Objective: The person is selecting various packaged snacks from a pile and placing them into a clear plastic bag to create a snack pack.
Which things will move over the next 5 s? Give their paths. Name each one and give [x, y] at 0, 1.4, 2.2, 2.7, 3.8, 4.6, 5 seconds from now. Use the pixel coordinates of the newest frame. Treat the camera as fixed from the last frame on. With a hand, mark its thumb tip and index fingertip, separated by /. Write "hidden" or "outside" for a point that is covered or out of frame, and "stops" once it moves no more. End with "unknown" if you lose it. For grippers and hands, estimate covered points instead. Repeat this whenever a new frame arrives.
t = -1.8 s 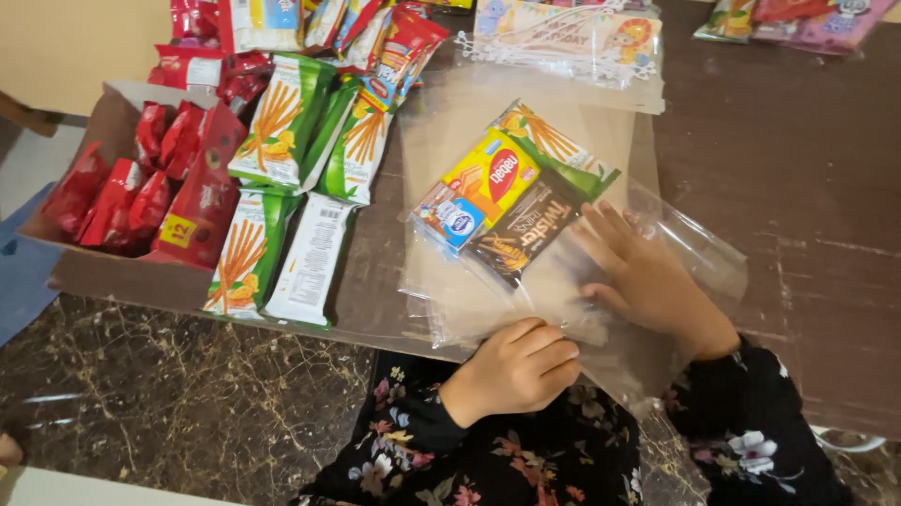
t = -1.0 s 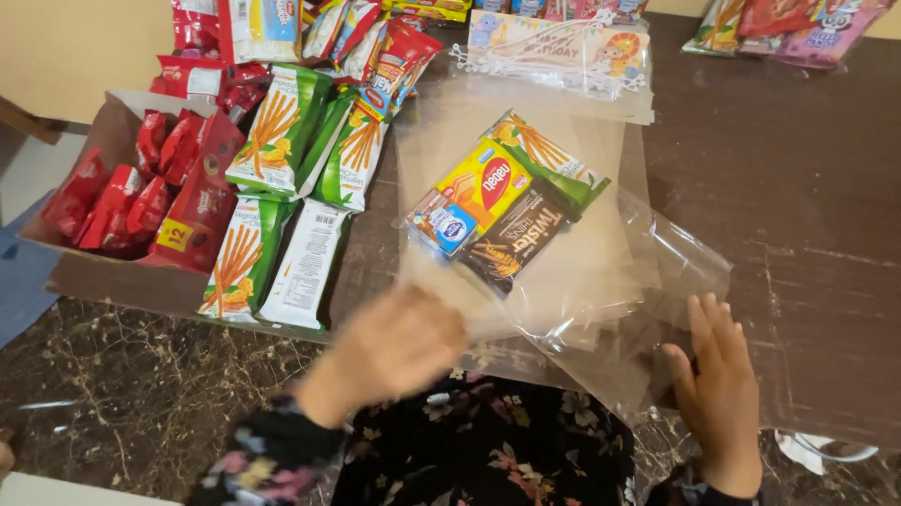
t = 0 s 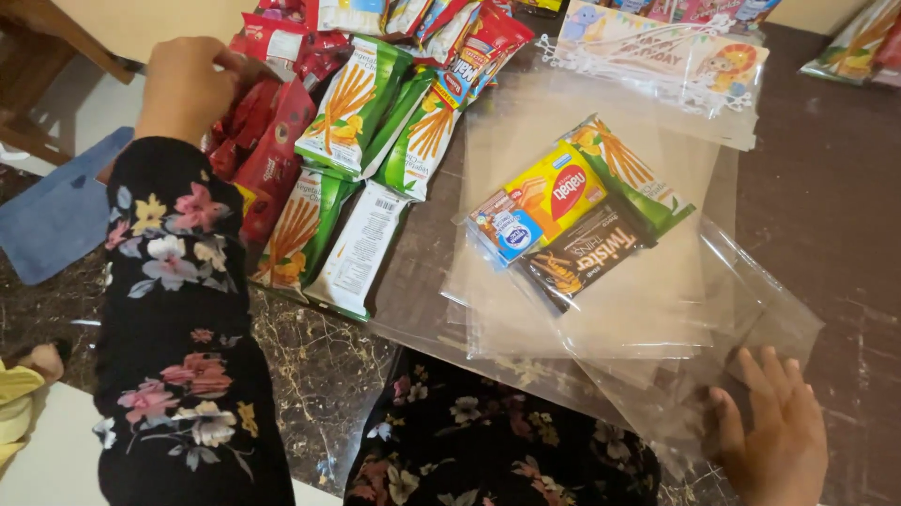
red Good Time cookie packet: hidden [227, 36] [558, 196] [640, 321] [691, 278] [679, 253] [683, 250]
left hand: [225, 66]/[236, 67] outside/[166, 4] [567, 150]/[592, 151] [679, 274]/[692, 283] [684, 257]/[689, 234] [669, 216]/[680, 199] [683, 255]/[658, 222]
right hand: [723, 394]/[747, 354] [713, 389]/[739, 352] outside [640, 344]/[657, 311] [724, 265]/[720, 253] [665, 267]/[685, 253] [664, 269]/[685, 258]

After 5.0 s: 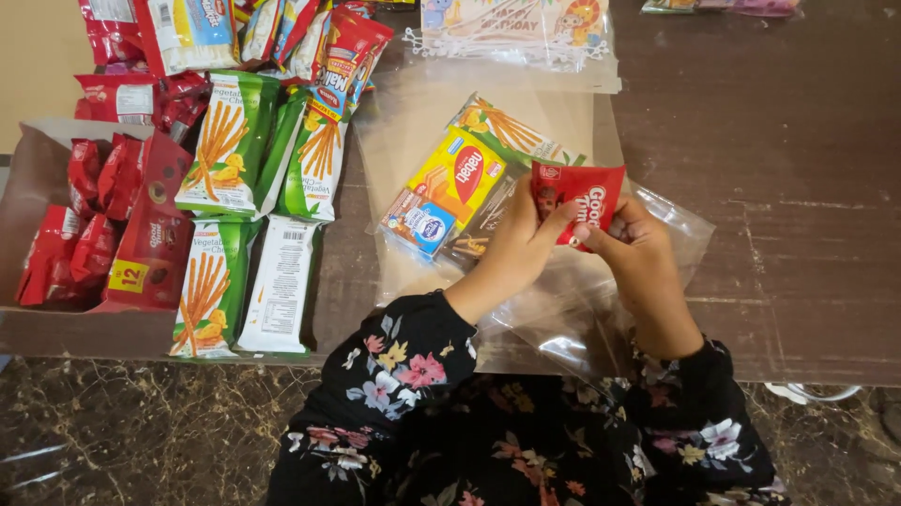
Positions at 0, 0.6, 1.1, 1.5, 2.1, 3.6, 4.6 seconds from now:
red Good Time cookie packet: [577, 202] [581, 218] [595, 197] [577, 197] [605, 185] [582, 209] [752, 278]
left hand: [583, 206]/[556, 182] [565, 191]/[558, 193] [569, 189]/[548, 167] [570, 202]/[549, 172] [560, 186]/[551, 162] [580, 212]/[566, 201] [604, 331]/[621, 274]
right hand: [573, 223]/[589, 207] [599, 203]/[593, 208] [610, 194]/[608, 191] [567, 232]/[581, 197] [633, 191]/[621, 195] [580, 227]/[593, 191] [764, 279]/[766, 267]

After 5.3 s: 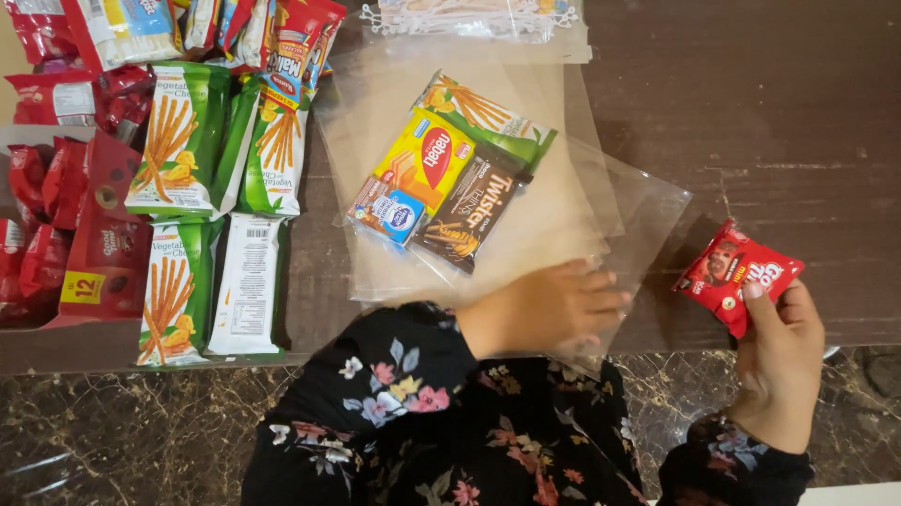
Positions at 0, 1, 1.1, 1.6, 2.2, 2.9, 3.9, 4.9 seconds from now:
red Good Time cookie packet: [736, 277] [725, 283] [716, 286] [658, 264] [529, 210] [501, 188] [417, 155] [437, 156]
left hand: [597, 339]/[622, 311] [597, 296]/[601, 293] [600, 295]/[604, 295] [614, 292]/[614, 293] [642, 277]/[635, 277] [643, 278]/[635, 274] [637, 283]/[637, 289] [412, 135]/[435, 136]
right hand: [755, 283]/[760, 266] [754, 287]/[783, 265] [741, 289]/[754, 272] [685, 275]/[675, 252] [591, 238]/[577, 206] [533, 238]/[500, 209] [435, 226]/[414, 167] [438, 232]/[419, 173]

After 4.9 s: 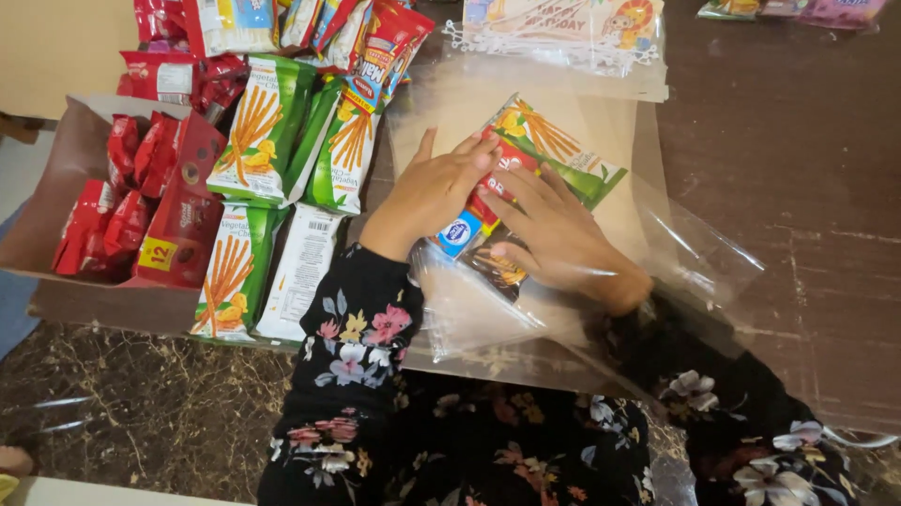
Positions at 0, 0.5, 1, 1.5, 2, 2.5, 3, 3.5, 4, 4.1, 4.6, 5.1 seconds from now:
red Good Time cookie packet: [501, 180] [516, 176] [520, 184] [510, 181] [476, 156] stops
left hand: [485, 158]/[502, 160] [520, 186]/[522, 152] [520, 196]/[527, 171] [511, 186]/[527, 154] [528, 205]/[524, 156] [527, 205]/[525, 154] [526, 205]/[525, 154] [527, 205]/[525, 153] [524, 200]/[527, 150] [526, 202]/[530, 151] [536, 212]/[530, 162] [535, 215]/[528, 166]
right hand: [492, 253]/[482, 194] [489, 260]/[495, 198] [505, 288]/[511, 218] [496, 259]/[500, 194] [516, 285]/[525, 212] [512, 283]/[510, 223] [507, 283]/[506, 223] [503, 286]/[506, 223] [502, 268]/[503, 209] [497, 263]/[500, 205] [489, 264]/[498, 206] [500, 274]/[510, 210]

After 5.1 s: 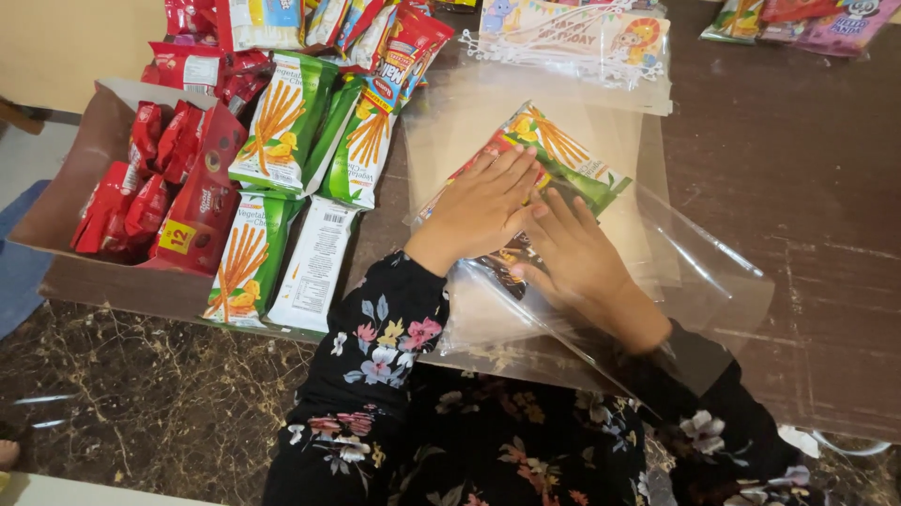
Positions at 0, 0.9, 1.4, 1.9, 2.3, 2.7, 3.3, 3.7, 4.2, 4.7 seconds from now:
left hand: [544, 215]/[538, 169] [544, 219]/[538, 169] [545, 221]/[541, 169] [545, 224]/[540, 168] [548, 226]/[539, 170] [543, 225]/[538, 167] [540, 223]/[539, 160] [561, 246]/[561, 176] [571, 313]/[578, 242] [570, 314]/[575, 244]
right hand: [507, 270]/[520, 210] [519, 285]/[522, 228] [509, 302]/[506, 248] [512, 298]/[504, 243] [538, 316]/[535, 251] [620, 349]/[632, 287] [666, 351]/[667, 313] [685, 351]/[679, 329] stops

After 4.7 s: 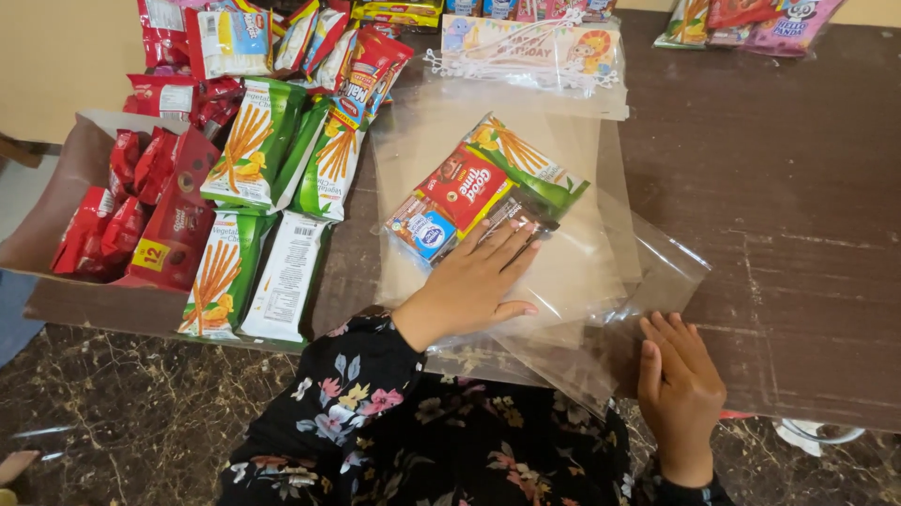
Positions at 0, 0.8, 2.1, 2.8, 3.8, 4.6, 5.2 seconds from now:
left hand: [536, 311]/[538, 243] [534, 310]/[538, 244] [542, 332]/[556, 265] [536, 449]/[563, 370] [531, 459]/[565, 409] [529, 449]/[560, 411] [262, 110]/[219, 53]

